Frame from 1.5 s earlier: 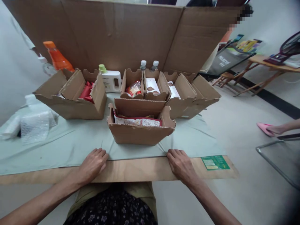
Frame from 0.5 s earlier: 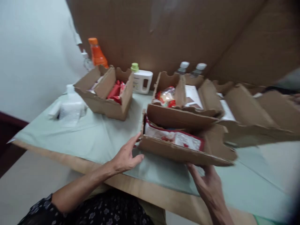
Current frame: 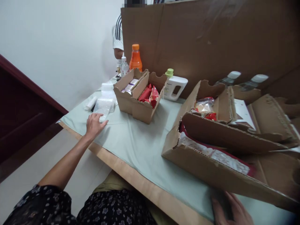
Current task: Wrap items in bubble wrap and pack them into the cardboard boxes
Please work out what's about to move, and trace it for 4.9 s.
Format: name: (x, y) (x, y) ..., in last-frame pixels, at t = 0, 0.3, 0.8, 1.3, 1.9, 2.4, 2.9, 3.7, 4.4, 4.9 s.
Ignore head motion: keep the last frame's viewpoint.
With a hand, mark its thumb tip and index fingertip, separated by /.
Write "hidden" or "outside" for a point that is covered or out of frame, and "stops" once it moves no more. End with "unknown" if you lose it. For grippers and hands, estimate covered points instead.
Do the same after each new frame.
bubble wrap sheet: (103, 109) (103, 108) (105, 106) (95, 126) (168, 203) (175, 184) (174, 181) (151, 173) (144, 160) (142, 159)
left hand: (107, 120)/(104, 116) (104, 117)/(103, 117) (106, 112)/(103, 112) (87, 123)/(92, 125) (142, 171)/(147, 171) (147, 160)/(153, 152) (151, 171)/(157, 171) (144, 143)/(149, 138) (133, 162)/(137, 154) (133, 173)/(137, 164)
right hand: (214, 198)/(218, 189) (215, 198)/(218, 189) (215, 197)/(217, 188) (223, 222)/(221, 210) (194, 207)/(189, 200) (206, 209)/(211, 200) (195, 201)/(190, 193) (156, 207)/(165, 185) (153, 190)/(155, 172) (145, 173)/(139, 170)

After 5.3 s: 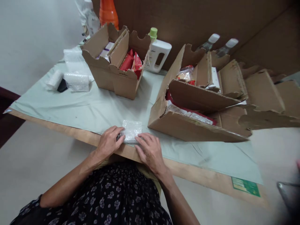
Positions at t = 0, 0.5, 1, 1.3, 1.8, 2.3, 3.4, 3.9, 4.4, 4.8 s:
cardboard box with white and maroon snack bags: (195, 116) (195, 116) (195, 116) (195, 116) (195, 116) (195, 116) (141, 114) (139, 104) (149, 101) (150, 98)
bubble wrap sheet: (132, 133) (127, 141) (188, 156) (188, 104) (174, 109) (155, 67) stops
left hand: (123, 134)/(126, 129) (125, 145)/(126, 138) (139, 150)/(142, 139) (144, 135)/(147, 136) (144, 136)/(149, 136) (154, 131)/(148, 108) unknown
right hand: (137, 143)/(133, 138) (137, 146)/(132, 145) (203, 164)/(200, 158) (206, 102)/(207, 105) (192, 106)/(188, 111) (245, 146)/(245, 138) (164, 121)/(171, 104) (162, 102)/(167, 86) (161, 107)/(160, 96) (154, 116)/(153, 107)

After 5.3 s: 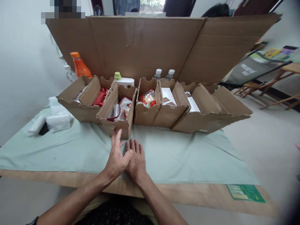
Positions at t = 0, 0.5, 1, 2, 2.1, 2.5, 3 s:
cardboard box with white and maroon snack bags: (118, 112) (124, 101) (122, 96) stops
cardboard box with red snack bags: (98, 99) (98, 99) (98, 99) (123, 144) (133, 148) (141, 142) (139, 127)
left hand: (129, 148)/(121, 130) (135, 132)/(131, 117) (111, 155)/(116, 145) (85, 162)/(82, 149) (88, 160)/(84, 143) (112, 150)/(109, 136) (75, 133)/(76, 125)
right hand: (122, 155)/(126, 142) (120, 157)/(126, 142) (124, 149)/(121, 141) (153, 158)/(147, 152) (171, 159)/(169, 147) (155, 171)/(159, 160) (162, 158)/(163, 153)

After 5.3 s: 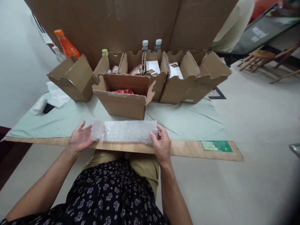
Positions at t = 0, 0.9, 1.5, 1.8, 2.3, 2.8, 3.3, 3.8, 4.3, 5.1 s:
cardboard box with red snack bags: (124, 97) (124, 97) (124, 97) (126, 91) (128, 91) stops
bubble wrap sheet: (124, 131) (106, 119) (115, 120) (115, 120) (115, 120) (115, 120) (115, 120) (111, 123) (92, 126) (87, 115)
left hand: (87, 117)/(98, 122) (90, 120)/(89, 111) (105, 114)/(103, 104) (112, 107)/(111, 106) (115, 107)/(111, 108) (114, 106)/(111, 108) (113, 107)/(113, 105) (95, 121)/(96, 120) (97, 105)/(97, 94) (92, 133)/(93, 124)
right hand: (151, 132)/(154, 126) (141, 127)/(142, 121) (149, 118)/(153, 113) (145, 107)/(147, 106) (167, 100)/(171, 97) (164, 99)/(165, 97) (148, 110)/(148, 104) (141, 124)/(142, 125) (109, 148)/(113, 133) (106, 139)/(100, 130)

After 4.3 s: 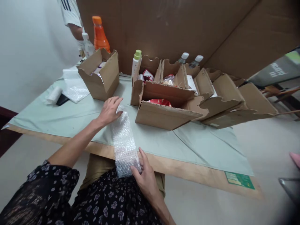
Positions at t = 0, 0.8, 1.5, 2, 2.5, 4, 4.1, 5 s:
bubble wrap sheet: (124, 142) (119, 128) (121, 131) (119, 134) (120, 136) (223, 91) (209, 88) (197, 96)
left hand: (121, 111)/(122, 99) (112, 143)/(112, 131) (115, 144)/(118, 137) (113, 145)/(116, 140) (114, 147)/(116, 138) (128, 135)/(131, 130) (129, 136)/(133, 132) (130, 138)/(134, 134)
right hand: (132, 166)/(136, 147) (130, 155)/(125, 144) (132, 145)/(129, 140) (127, 143)/(123, 140) (123, 145)/(121, 141) (233, 99)/(233, 93) (216, 94)/(213, 93) (176, 107)/(176, 108)

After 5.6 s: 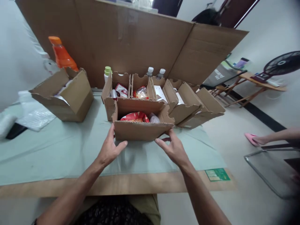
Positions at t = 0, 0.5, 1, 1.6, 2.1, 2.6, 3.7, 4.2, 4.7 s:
cardboard box with red snack bags: (142, 122) (132, 116) (95, 135) (93, 128) (91, 126) (88, 104) (87, 95) stops
cardboard box with white and purple cartons: (65, 95) (65, 95) (65, 95) (65, 95) (65, 95) (65, 95) (58, 121) (68, 131) (126, 122)
left hand: (124, 141)/(117, 124) (110, 148)/(98, 124) (73, 147)/(66, 131) (83, 145)/(77, 132) (86, 156)/(83, 139) (83, 124)/(84, 123) (69, 135)/(69, 138) outside (82, 125)/(93, 118)
right hand: (159, 140)/(161, 133) (153, 149)/(159, 132) (114, 180)/(121, 155) (118, 149)/(120, 134) (108, 155)/(109, 140) (111, 148)/(107, 139) (113, 143)/(109, 140) (103, 158)/(105, 143) (132, 136)/(137, 128)

